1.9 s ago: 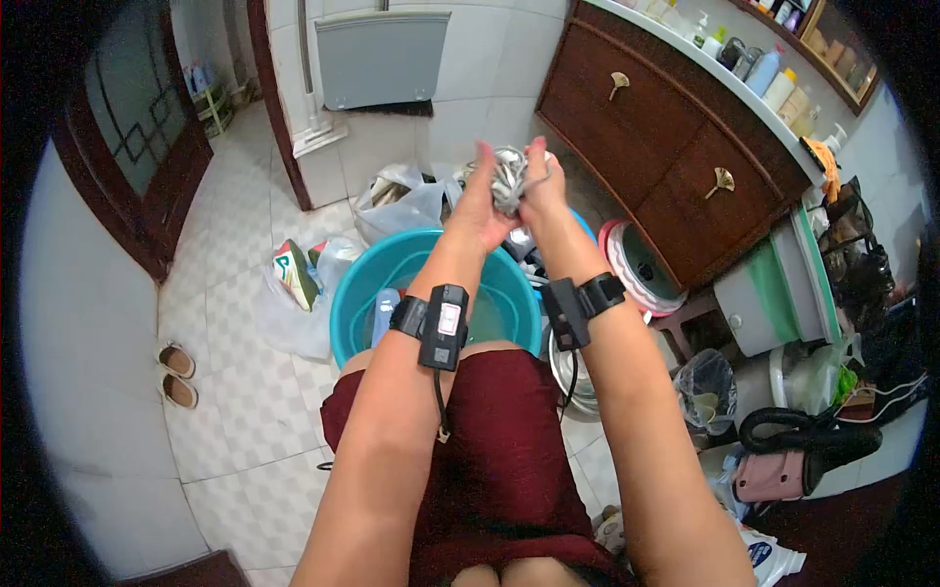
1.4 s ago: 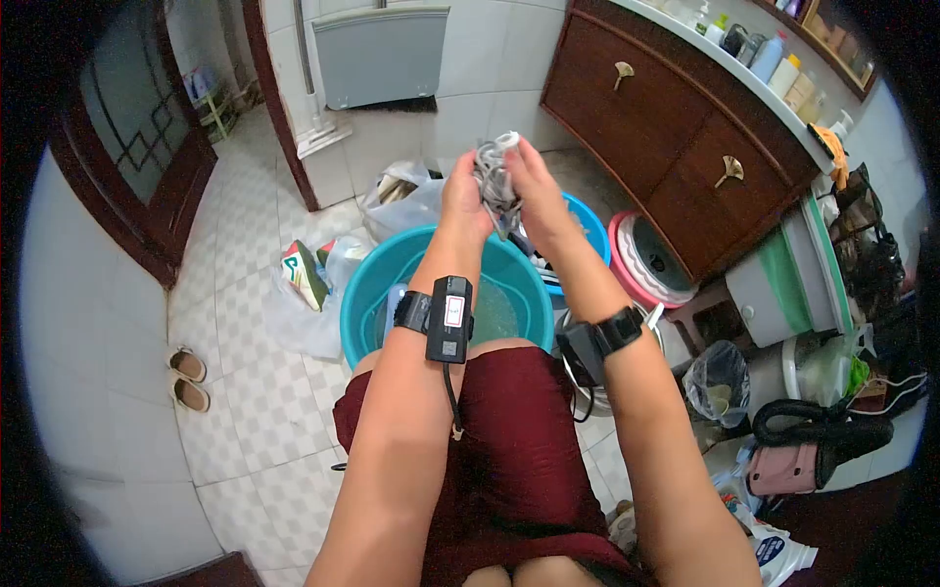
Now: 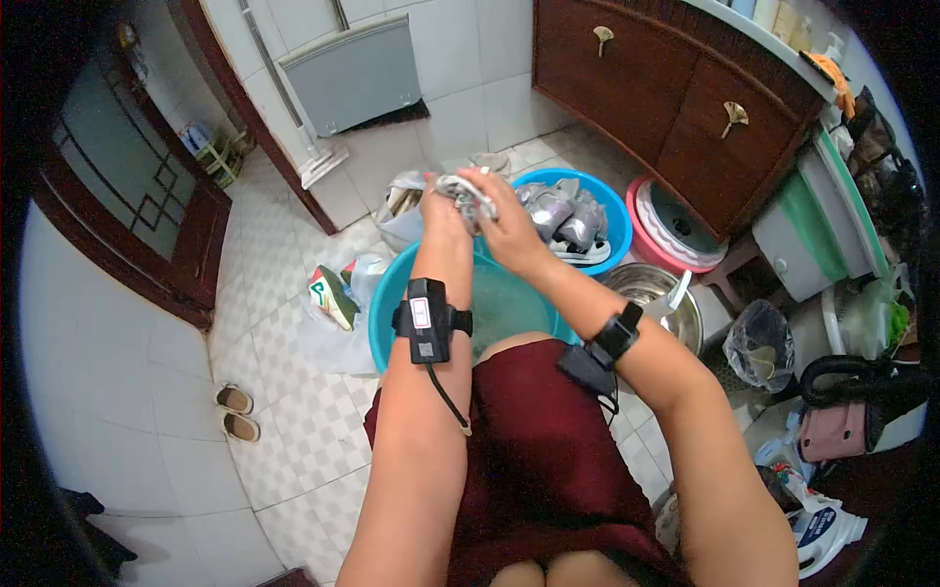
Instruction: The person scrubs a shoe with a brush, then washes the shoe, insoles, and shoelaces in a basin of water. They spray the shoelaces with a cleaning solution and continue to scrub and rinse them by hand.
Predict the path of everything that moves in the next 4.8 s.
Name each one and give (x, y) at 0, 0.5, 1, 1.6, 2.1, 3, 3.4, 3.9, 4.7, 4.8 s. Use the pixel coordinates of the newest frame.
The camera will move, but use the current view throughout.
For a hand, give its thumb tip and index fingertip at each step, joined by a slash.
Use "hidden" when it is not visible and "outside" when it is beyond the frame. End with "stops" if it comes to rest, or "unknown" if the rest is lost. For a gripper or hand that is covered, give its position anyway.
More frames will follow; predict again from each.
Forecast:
bundle of grey-white shoelaces: (467, 200) (473, 199) (478, 206) (474, 153) (485, 153) (470, 173) (501, 180) (493, 188) (493, 198) (477, 193)
left hand: (429, 167)/(455, 164) (438, 167)/(466, 172) (453, 162)/(477, 163) (462, 148)/(486, 137) (464, 149)/(488, 139) (445, 156)/(480, 158) (475, 139)/(495, 143) (479, 149)/(490, 153) (466, 167)/(487, 167) (447, 178)/(462, 175)
right hand: (471, 204)/(469, 175) (448, 195)/(460, 195) (464, 163)/(457, 172) (456, 157)/(466, 122) (487, 110)/(488, 122) (477, 171)/(464, 156) (495, 136)/(485, 133) (493, 168)/(491, 150) (500, 177)/(497, 166) (493, 190)/(492, 171)

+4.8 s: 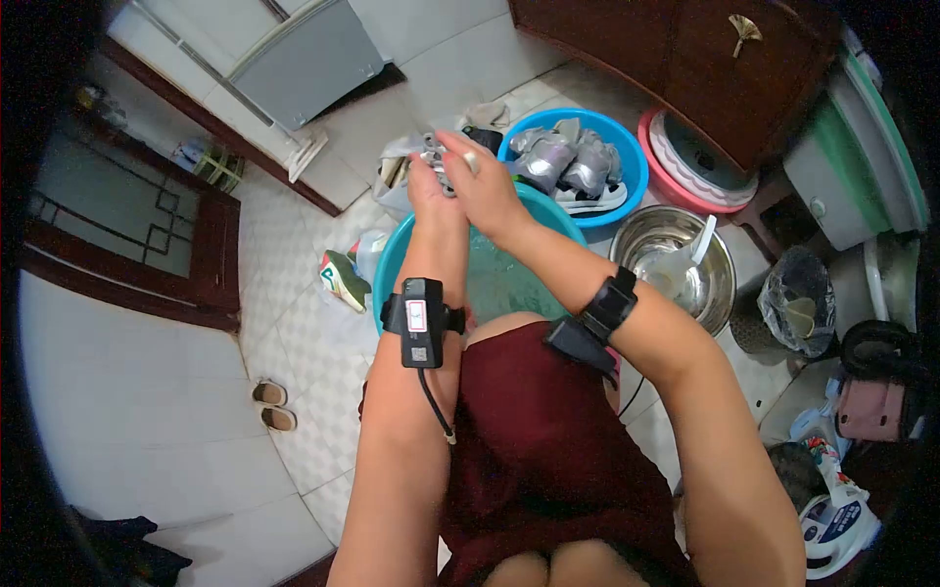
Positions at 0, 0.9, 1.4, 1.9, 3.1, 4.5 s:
bundle of grey-white shoelaces: (438, 161) (449, 163) (474, 151) (471, 164) (492, 287) (485, 247)
left hand: (408, 149)/(427, 142) (437, 133)/(458, 131) (457, 139)/(483, 131) (460, 118)/(469, 122) (485, 287)/(481, 281) (468, 249)/(472, 244)
right hand: (442, 159)/(443, 135) (452, 127)/(446, 121) (469, 124)/(473, 134) (462, 121)/(441, 141) (493, 291)/(487, 282) (497, 247)/(496, 236)

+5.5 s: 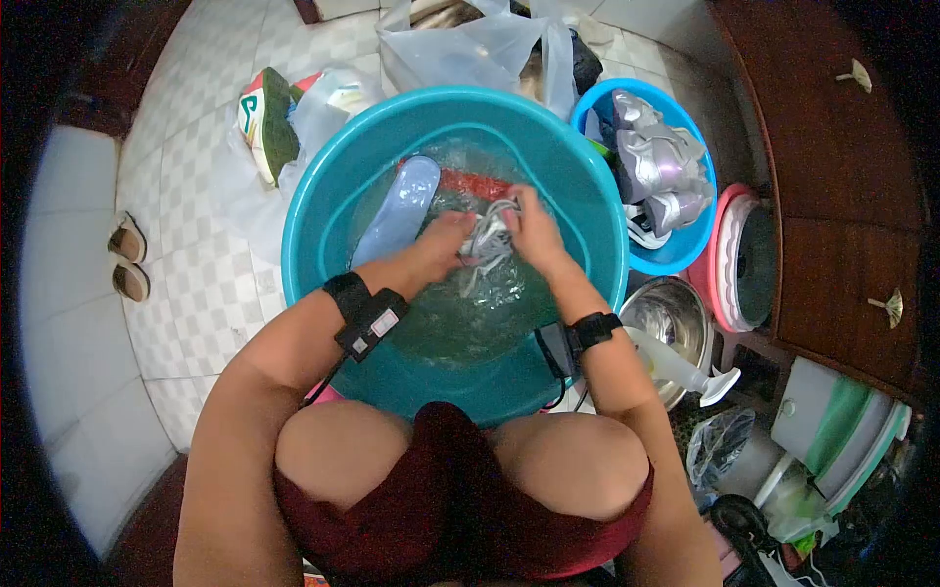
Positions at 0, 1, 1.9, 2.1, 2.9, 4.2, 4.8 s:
bundle of grey-white shoelaces: (491, 235) (475, 237) (468, 238) (470, 252) (462, 247) (468, 244) (465, 253)
left hand: (468, 213)/(476, 218) (451, 210)/(461, 217) (457, 211)/(461, 213) (448, 213)/(465, 224) (445, 201)/(462, 211) (465, 218)/(472, 216) (454, 215)/(462, 219)
right hand: (504, 216)/(512, 187) (495, 264)/(484, 226) (479, 248)/(473, 216) (484, 261)/(488, 226) (483, 261)/(486, 219) (561, 156)/(558, 145) (532, 181)/(529, 167)

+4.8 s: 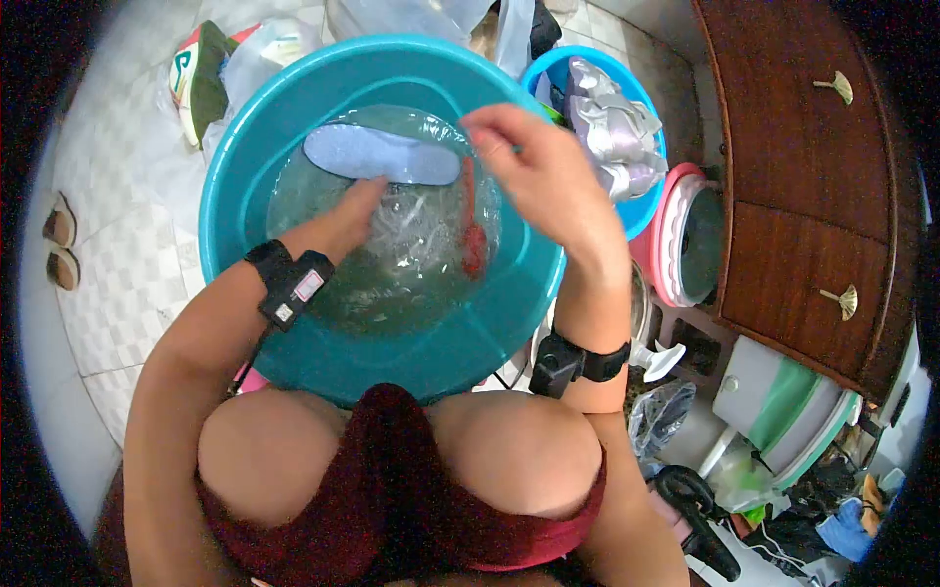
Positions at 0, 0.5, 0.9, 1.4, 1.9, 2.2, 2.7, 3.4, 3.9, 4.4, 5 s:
bundle of grey-white shoelaces: (397, 217) (392, 224) (375, 225) (359, 186) (360, 203) (418, 128) (499, 86) outside outside (491, 29) (608, 73)
left hand: (386, 176)/(395, 181) (379, 187)/(392, 193) (369, 172)/(401, 204) (343, 153)/(350, 163) (381, 139)/(402, 165) (479, 100)/(485, 121) (615, 50)/(577, 60) (581, 75)/(560, 202) outside outside (815, 70)/(806, 121)
right hand: (481, 136)/(477, 121) (416, 238)/(410, 193) (360, 223)/(361, 216) (409, 233)/(397, 192) (376, 167)/(366, 190) (500, 79)/(475, 81) (641, 96)/(601, 69) unknown

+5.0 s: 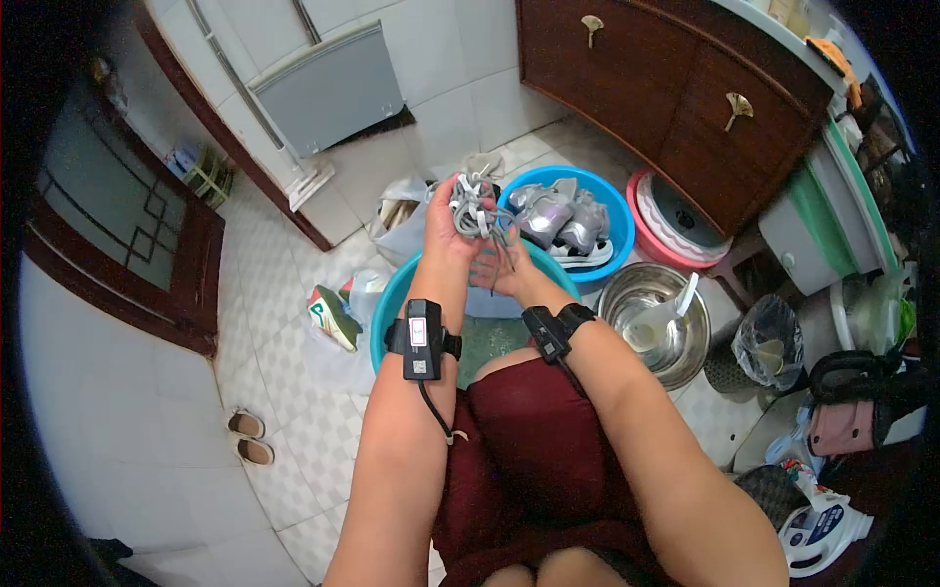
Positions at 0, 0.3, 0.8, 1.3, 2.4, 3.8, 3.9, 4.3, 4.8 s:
bundle of grey-white shoelaces: (476, 210) (484, 229) (507, 226) (511, 230) (597, 180) (587, 225) stops
light blue insole: (493, 304) (493, 304) (493, 304) (493, 304) (493, 304) (494, 319) (489, 340) (488, 331) (475, 324)
left hand: (455, 173)/(471, 180) (464, 192)/(475, 196) (522, 221)/(507, 228) (530, 218)/(516, 231) (541, 224)/(526, 219) (467, 326)/(460, 336) (471, 327)/(464, 335) (479, 324)/(479, 318) (439, 301)/(447, 311)
right hand: (516, 222)/(474, 241) (532, 205)/(482, 207) (520, 216)/(493, 220) (525, 237)/(500, 241) (628, 162)/(605, 156) (504, 332)/(509, 326) (507, 343)/(506, 336) (484, 330)/(478, 326) (475, 314)/(488, 319)

